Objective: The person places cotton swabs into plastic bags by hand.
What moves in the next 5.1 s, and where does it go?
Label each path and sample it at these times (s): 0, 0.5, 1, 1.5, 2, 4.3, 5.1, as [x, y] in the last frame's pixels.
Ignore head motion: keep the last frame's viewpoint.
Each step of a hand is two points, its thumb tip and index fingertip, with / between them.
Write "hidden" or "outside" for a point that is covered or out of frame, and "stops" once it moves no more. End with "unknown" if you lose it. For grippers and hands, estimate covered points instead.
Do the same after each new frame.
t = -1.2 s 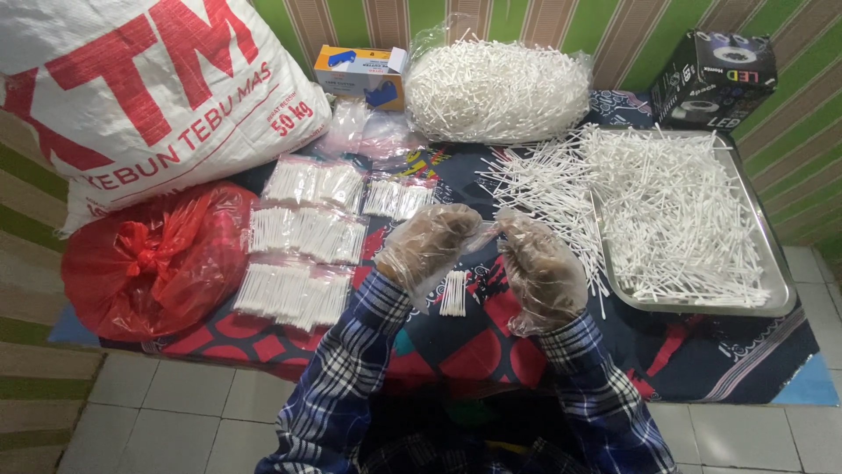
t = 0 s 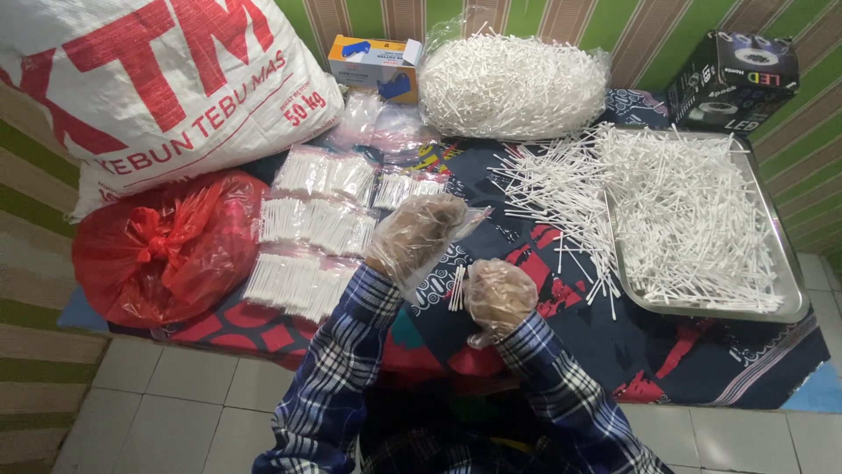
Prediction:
small clear zip bag: [467, 222] [469, 223] [479, 223] [480, 224] [480, 226] [502, 234] [487, 227]
small bunch of white cotton swabs: [467, 284] [482, 272] [488, 283] stops
left hand: [437, 219]/[452, 214] [446, 228]/[461, 210] [451, 217]/[464, 206] [427, 203]/[450, 206] [460, 232]/[461, 215] [496, 245]/[488, 243] [476, 220]/[484, 219]
right hand: [477, 270]/[476, 286] [493, 272]/[497, 275] [509, 267]/[505, 260] [506, 261]/[500, 256] [504, 264]/[503, 258] [547, 215]/[545, 194] [517, 241]/[521, 237]

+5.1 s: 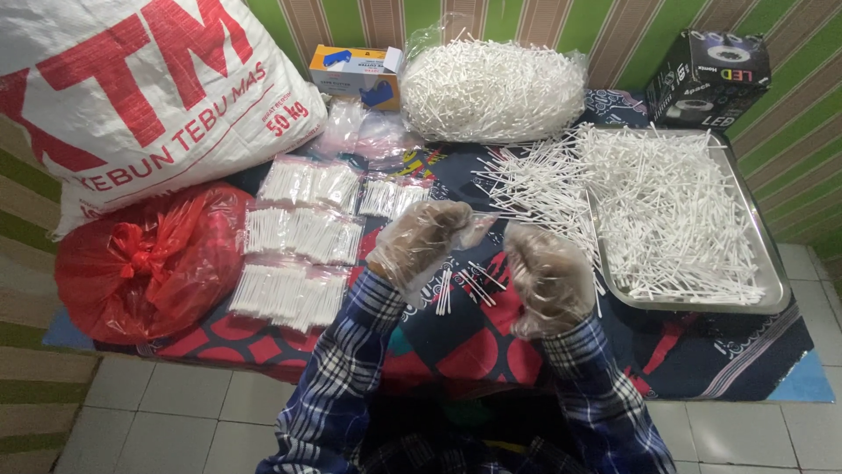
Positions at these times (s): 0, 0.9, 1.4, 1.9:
small bunch of white cotton swabs: [478, 283] [496, 262] [493, 231] [483, 239]
left hand: [462, 224]/[470, 222] [437, 246]/[438, 217] [451, 229]/[452, 228] [470, 237]/[478, 237]
right hand: [503, 243]/[507, 239] [493, 262]/[489, 258] [501, 228]/[514, 211] [505, 225]/[510, 216]

